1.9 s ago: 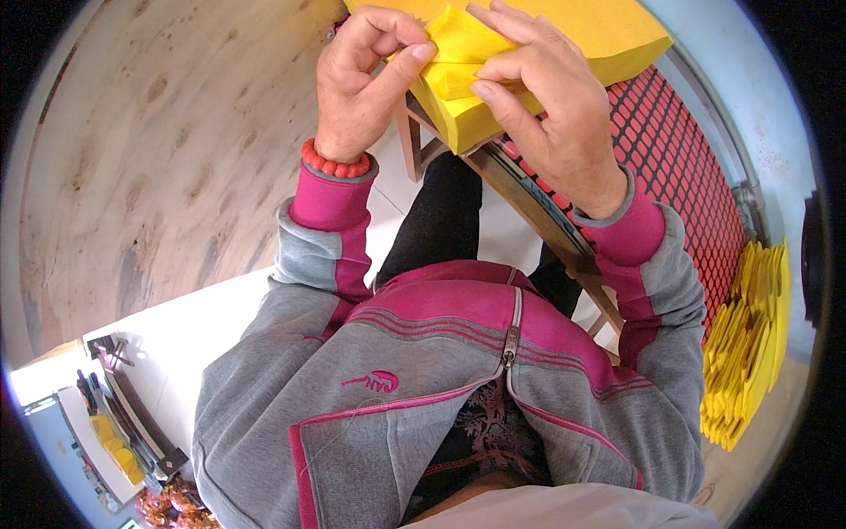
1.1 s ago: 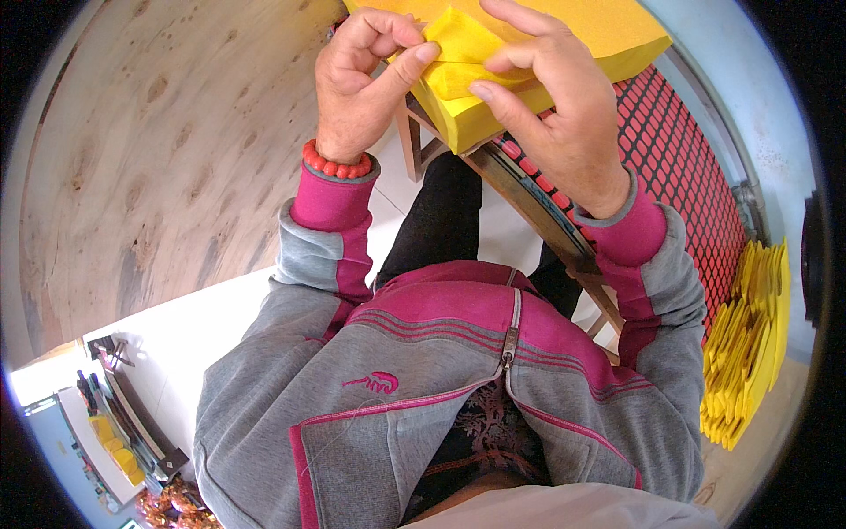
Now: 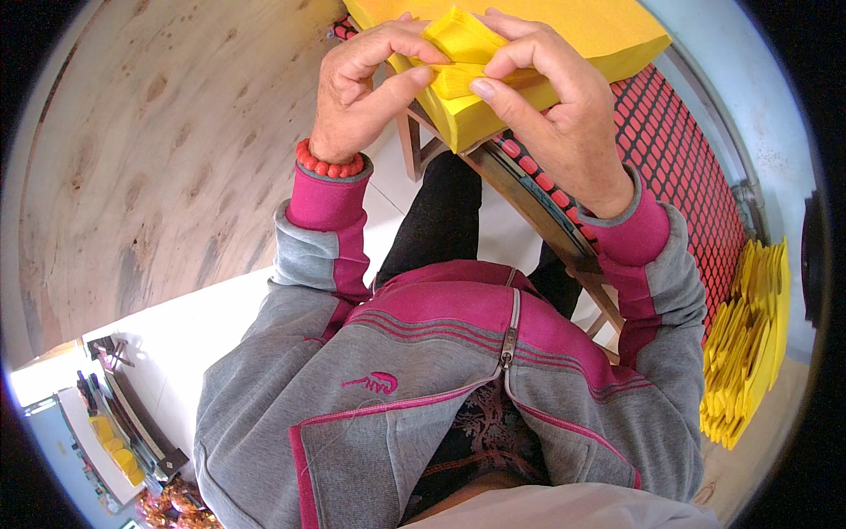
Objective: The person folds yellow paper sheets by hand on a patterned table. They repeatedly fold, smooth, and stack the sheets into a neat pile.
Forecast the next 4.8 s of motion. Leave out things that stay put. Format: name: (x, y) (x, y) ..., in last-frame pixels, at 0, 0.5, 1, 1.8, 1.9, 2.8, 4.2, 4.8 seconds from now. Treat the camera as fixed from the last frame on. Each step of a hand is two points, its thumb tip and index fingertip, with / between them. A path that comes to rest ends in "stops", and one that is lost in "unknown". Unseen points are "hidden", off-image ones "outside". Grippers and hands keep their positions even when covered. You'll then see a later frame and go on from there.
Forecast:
thin bunch of yellow paper sheets: (535, 13) (519, 7) (517, 4) stops
left hand: (411, 76)/(428, 61) (428, 77)/(441, 56) (438, 73)/(445, 60) (420, 65)/(439, 59) stops
right hand: (487, 88)/(503, 74) (487, 87)/(500, 71) (490, 84)/(500, 68) (489, 83)/(499, 69) (488, 82)/(500, 71) (486, 83)/(499, 70) (477, 70)/(486, 60) (470, 75)/(482, 61)

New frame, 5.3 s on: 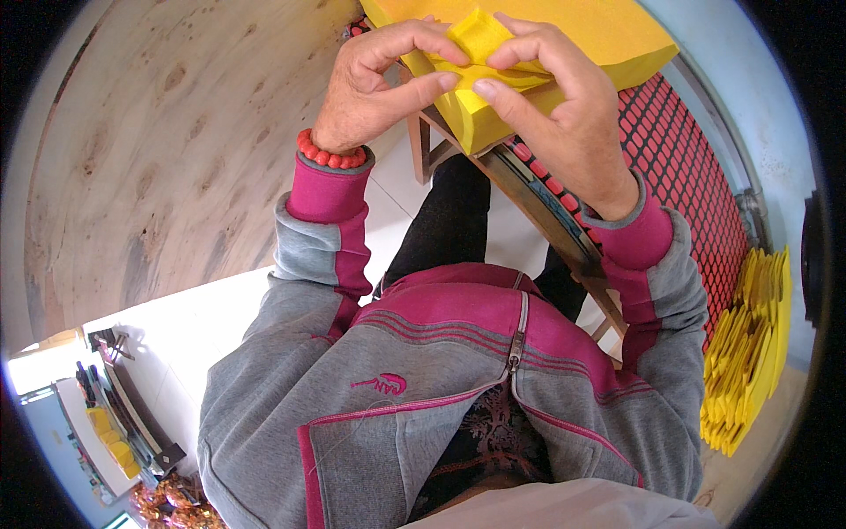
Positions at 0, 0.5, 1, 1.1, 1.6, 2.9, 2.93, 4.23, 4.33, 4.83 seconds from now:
thin bunch of yellow paper sheets: (531, 13) (528, 5) outside outside outside outside outside (678, 188) (678, 184) (689, 203)
left hand: (446, 78)/(456, 66) (465, 69)/(451, 24) (460, 53)/(472, 38) (460, 44)/(469, 32) (443, 6)/(438, 16) (536, 95)/(531, 48) (532, 100)/(531, 51) (476, 100)/(516, 40) (490, 109)/(532, 41) (635, 220)/(670, 209)
right hand: (492, 85)/(497, 61) (513, 69)/(514, 34) (503, 85)/(513, 39) (510, 79)/(515, 34) (520, 50)/(518, 1) (525, 29)/(509, 7) (529, 24)/(513, 3) (690, 254)/(690, 239) (695, 250)/(694, 234) (693, 257)/(693, 242)

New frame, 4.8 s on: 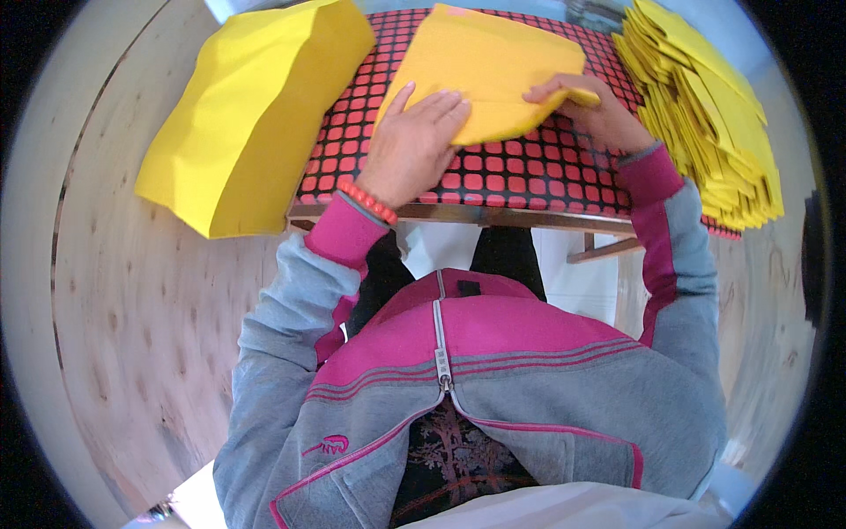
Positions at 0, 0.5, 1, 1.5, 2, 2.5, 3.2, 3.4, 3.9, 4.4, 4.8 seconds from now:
thin bunch of yellow paper sheets: (484, 73) (499, 62) (506, 94) (505, 94) (498, 100) (495, 119) (500, 122) (503, 117) (509, 115) stops
left hand: (452, 143)/(465, 101) (445, 107)/(454, 103) (460, 150)/(485, 122) (477, 156)/(499, 131) (477, 165)/(494, 138) (508, 82)/(489, 90) (513, 92)/(500, 44) (517, 93)/(501, 44) (523, 89)/(525, 60) (524, 105)/(526, 65) (520, 109)/(515, 65)
right hand: (549, 105)/(534, 95) (547, 80)/(536, 64) (581, 109)/(594, 120) (556, 38)/(552, 51) (546, 37)/(549, 38) (538, 34)/(541, 41) (542, 41)/(551, 45) (545, 49)/(550, 54) (558, 54)/(564, 64) (555, 59)/(554, 55) (564, 46)/(564, 58)

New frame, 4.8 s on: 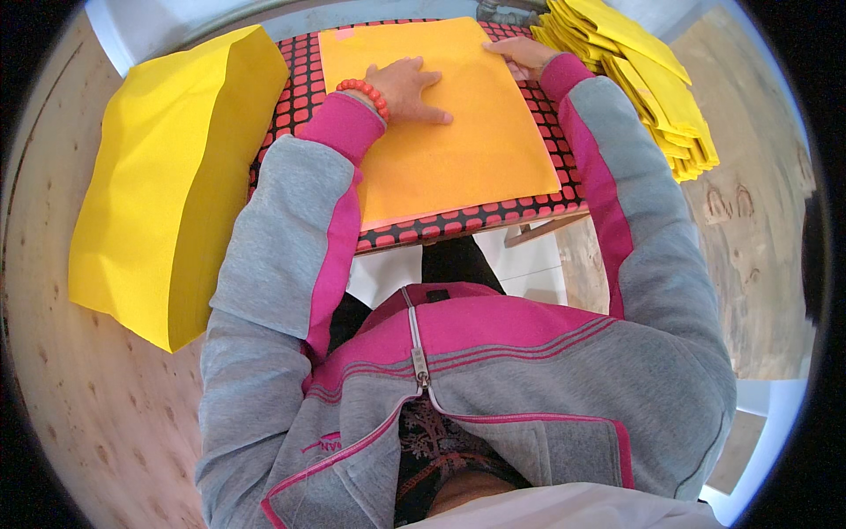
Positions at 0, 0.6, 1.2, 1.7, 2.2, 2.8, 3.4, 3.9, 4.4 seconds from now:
left hand: (447, 122)/(433, 75) (445, 131)/(431, 86) (450, 133)/(437, 90) (448, 135)/(434, 90) (440, 140)/(426, 93) (438, 132)/(420, 90) (434, 124)/(414, 85) stops
right hand: (480, 46)/(480, 57) (484, 43)/(486, 53) (509, 53)/(502, 71) (503, 86)/(504, 81) (496, 51)/(496, 64) (474, 40)/(476, 38) (509, 66)/(505, 80) (490, 70)/(497, 55) (475, 42)/(472, 52)

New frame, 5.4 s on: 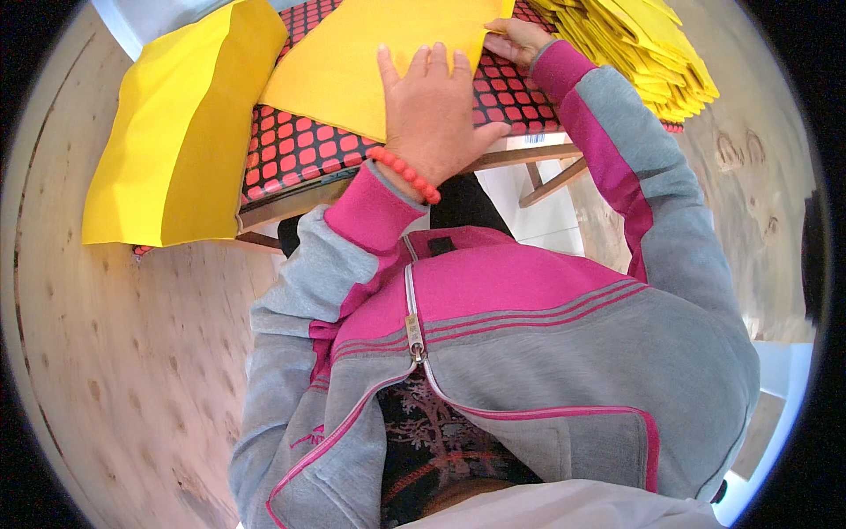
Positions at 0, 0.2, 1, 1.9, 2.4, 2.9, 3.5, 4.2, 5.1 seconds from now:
thin bunch of yellow paper sheets: (383, 53) (384, 56) (434, 79) (418, 72) (417, 68) (418, 68) (423, 67) (412, 73) (436, 67)
left hand: (496, 119)/(457, 55) (478, 98)/(455, 72) (380, 151)/(394, 136) (298, 130)/(304, 116) (291, 104)/(289, 104) (293, 104)/(281, 88) (314, 105)/(303, 72) (478, 153)/(466, 85) (455, 159)/(465, 88)
right hand: (483, 21)/(478, 20) (482, 28)/(478, 26) (463, 157)/(459, 123) (555, 100)/(546, 91) (539, 66)/(544, 70) (533, 70)/(542, 57) (533, 73)/(541, 58) (542, 73)/(548, 57) (480, 143)/(506, 89)

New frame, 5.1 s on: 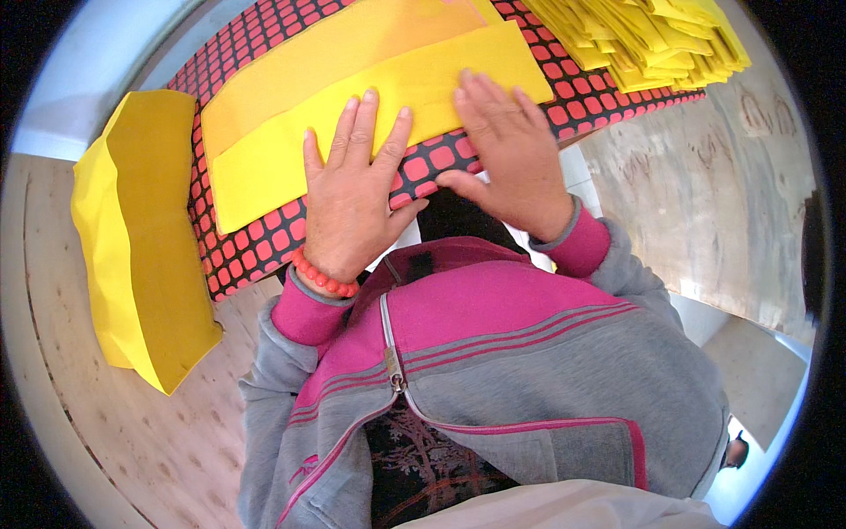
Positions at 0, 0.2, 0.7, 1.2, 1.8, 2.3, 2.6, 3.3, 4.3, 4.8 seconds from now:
thin bunch of yellow paper sheets: (364, 90) (364, 88) (337, 100) (332, 97) (342, 90) (351, 93) (352, 92) (333, 89) (367, 146) (373, 184)
left hand: (417, 197)/(406, 110) (415, 199)/(407, 110) (478, 176)/(435, 91) (364, 187)/(303, 128) (399, 204)/(353, 128) (331, 210)/(273, 154) (366, 214)/(325, 147) (302, 162)/(312, 124) (361, 201)/(388, 183) (308, 253)/(326, 212)
right hand: (442, 177)/(464, 95) (501, 146)/(532, 78) (454, 140)/(442, 92) (460, 137)/(447, 91) (389, 177)/(373, 128) (472, 140)/(481, 85) (452, 162)/(449, 111) (456, 120)/(435, 67) (405, 272)/(406, 259) (469, 160)/(443, 121)

